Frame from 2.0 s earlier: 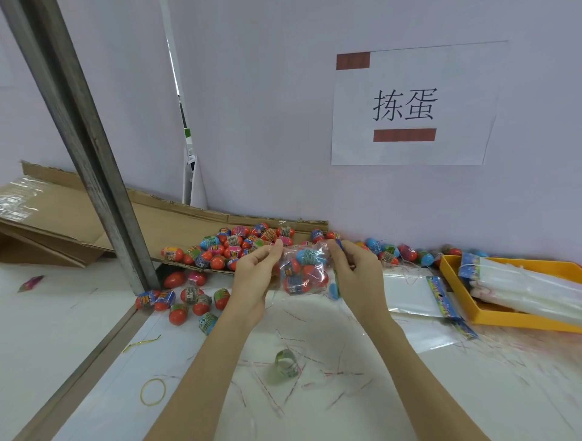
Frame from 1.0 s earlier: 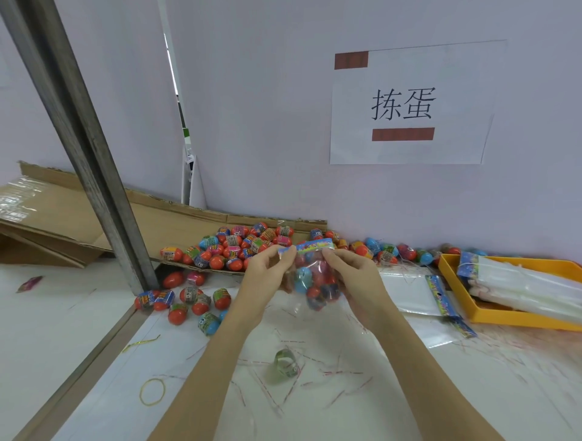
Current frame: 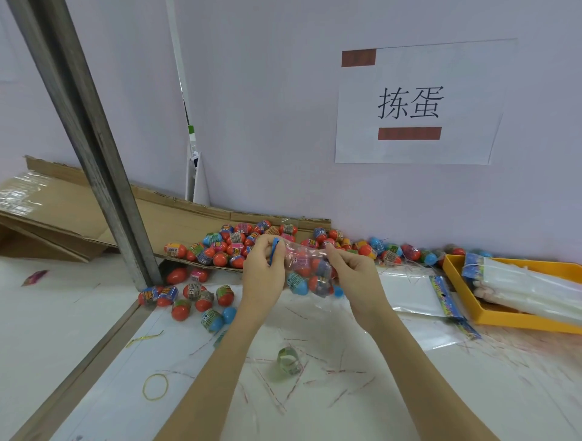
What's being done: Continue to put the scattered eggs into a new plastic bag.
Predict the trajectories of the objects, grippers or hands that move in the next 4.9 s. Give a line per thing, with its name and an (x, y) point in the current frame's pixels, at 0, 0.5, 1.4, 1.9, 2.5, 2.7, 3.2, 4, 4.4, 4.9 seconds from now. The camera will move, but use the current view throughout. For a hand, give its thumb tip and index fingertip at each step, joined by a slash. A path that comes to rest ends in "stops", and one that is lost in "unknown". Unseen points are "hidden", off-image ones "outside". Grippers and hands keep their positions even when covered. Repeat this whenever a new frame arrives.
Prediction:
clear plastic bag filled with toy eggs: (306, 270) (295, 264) (313, 258) (305, 260) (298, 253) (307, 265) (307, 276) (302, 259) stops
left hand: (280, 241)/(286, 247) (265, 236)/(271, 240) (293, 248)/(282, 233) (280, 237)/(284, 244) (271, 236)/(275, 245) (270, 231)/(268, 236) (291, 245)/(297, 247) (268, 232)/(276, 237) (262, 234)/(270, 239) (271, 235)/(279, 235)
right hand: (327, 243)/(312, 253) (310, 260)/(307, 261) (342, 237)/(330, 236) (329, 245)/(320, 242) (316, 254)/(322, 241) (317, 252)/(316, 241) (332, 246)/(317, 244) (324, 244)/(308, 260) (324, 250)/(314, 258) (331, 248)/(323, 264)

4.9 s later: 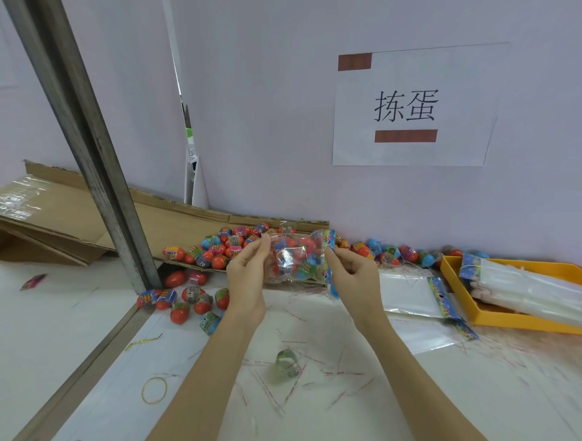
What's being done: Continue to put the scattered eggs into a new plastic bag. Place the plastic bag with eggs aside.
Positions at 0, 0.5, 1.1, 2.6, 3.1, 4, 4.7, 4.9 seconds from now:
clear plastic bag filled with toy eggs: (298, 259) (313, 259) (302, 271) outside stops
clear plastic bag with blue header: (413, 294) (413, 294) (413, 294) (389, 291) (385, 288) (359, 277) (377, 278) (371, 283)
left hand: (269, 238)/(277, 237) (289, 237)/(293, 235) (244, 241)/(247, 236) (297, 260)/(301, 258) (336, 280)/(333, 256) (354, 296)/(346, 265) (346, 293)/(334, 291) (328, 288)/(339, 282)
right hand: (329, 250)/(321, 266) (324, 245)/(319, 240) (313, 265)/(305, 260) (373, 289)/(377, 284) (374, 270)/(370, 265) (385, 257)/(378, 263) (420, 251)/(402, 249) (401, 254)/(384, 255)

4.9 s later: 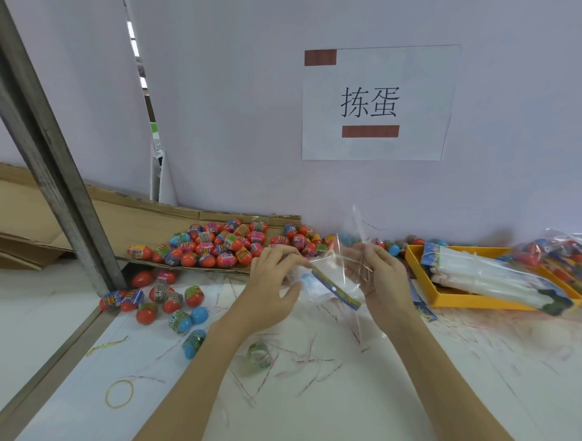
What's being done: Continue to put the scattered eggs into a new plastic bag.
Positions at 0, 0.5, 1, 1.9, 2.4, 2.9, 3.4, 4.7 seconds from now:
clear plastic bag with blue header: (338, 273) (319, 286) (302, 290) (290, 298) (288, 279) (291, 256) (298, 266) hidden
empty clear plastic bag with blue header: hidden (381, 282) (381, 282) (381, 282) (322, 281) (341, 273) hidden (337, 280)
left hand: (299, 280)/(310, 274) (307, 258)/(307, 252) (301, 256)/(299, 262) (304, 263)/(306, 257) (291, 247)/(288, 242) (296, 258)/(293, 255) (312, 287)/(299, 227) unknown
right hand: (367, 244)/(352, 245) (332, 255)/(320, 259) (314, 260)/(312, 246) (312, 258)/(314, 257) (323, 254)/(324, 256) (319, 259)/(305, 257) (314, 268)/(306, 266) unknown

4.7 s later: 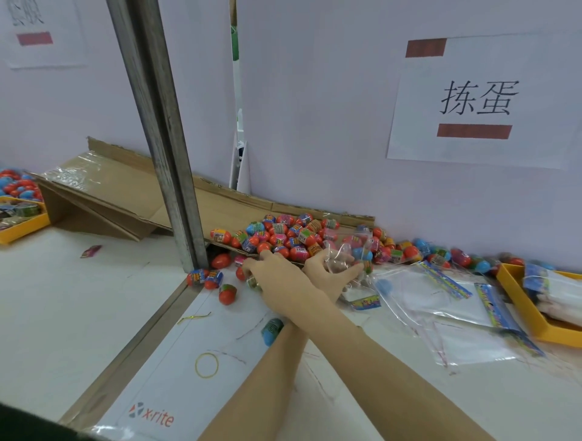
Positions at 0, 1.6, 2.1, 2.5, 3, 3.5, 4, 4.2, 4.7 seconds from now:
clear plastic bag with blue header: hidden hidden hidden hidden (351, 250) (365, 261) stops
handful of red and blue toy eggs: hidden (261, 249) (335, 254) (405, 258) (427, 255) (407, 247) (401, 255) (402, 253) (381, 268)

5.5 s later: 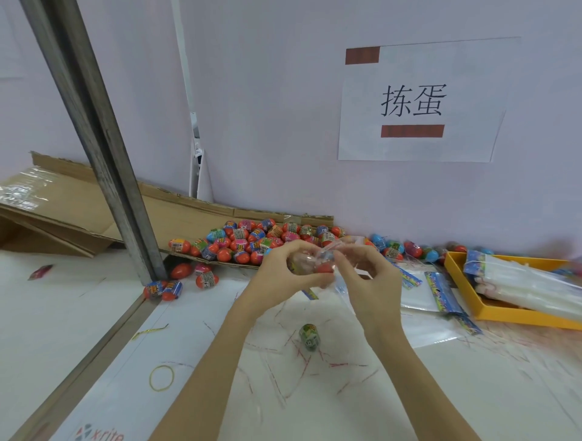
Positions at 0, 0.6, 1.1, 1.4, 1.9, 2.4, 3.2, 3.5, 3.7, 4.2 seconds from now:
clear plastic bag with blue header: (312, 264) (304, 251) (289, 237) (304, 239) (306, 242) (314, 250) (312, 254) (310, 255) (310, 257) (324, 253)
blue and green toy egg: hidden hidden hidden hidden (418, 277) (372, 248) (330, 252) (313, 255) (305, 256) (328, 253)
left hand: (334, 275)/(324, 251) (323, 258)/(320, 255) (291, 234)/(294, 230) (302, 238)/(303, 240) (311, 247)/(309, 245) (322, 257)/(309, 249) (326, 265)/(318, 249) (329, 265)/(320, 252) (331, 264)/(317, 251) (331, 260)/(318, 226)
right hand: (337, 253)/(339, 248) (327, 261)/(331, 246) (370, 274)/(365, 266) (380, 287)/(379, 268) (414, 280)/(413, 263) (358, 245)/(370, 233) (347, 253)/(345, 245) (341, 250)/(326, 250) (330, 261)/(324, 257) (348, 254)/(344, 253)

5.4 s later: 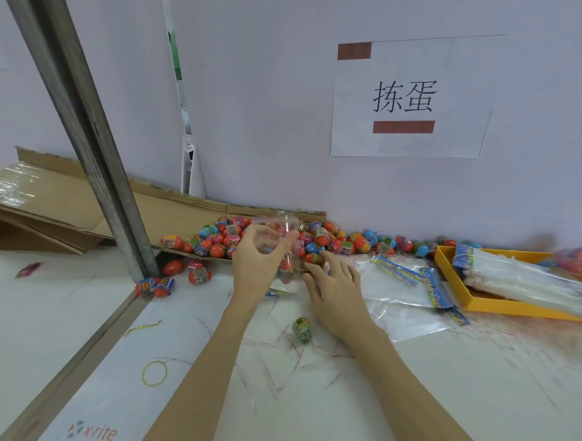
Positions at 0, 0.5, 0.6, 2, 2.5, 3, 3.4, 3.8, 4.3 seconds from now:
clear plastic bag with blue header: (280, 253) (304, 270) (308, 272) (313, 276) (314, 286) (313, 267) (271, 248) (281, 258) (293, 270)
red toy egg: (314, 260) (337, 238) (328, 239) (336, 248) hidden hidden hidden hidden hidden
left hand: (297, 232)/(277, 234) (324, 278)/(311, 234) (331, 281)/(320, 231) (338, 277)/(326, 227) (325, 278)/(333, 237) (324, 273)/(319, 253) (278, 225)/(264, 244) (274, 219)/(275, 242) (303, 238)/(298, 246)
right hand: (308, 273)/(305, 262) (336, 249)/(343, 228) (328, 250)/(335, 229) (332, 257)/(338, 242) (310, 273)/(307, 265) (317, 261)/(311, 255) (326, 260)/(318, 249) (313, 272)/(310, 261) (320, 270)/(317, 261)

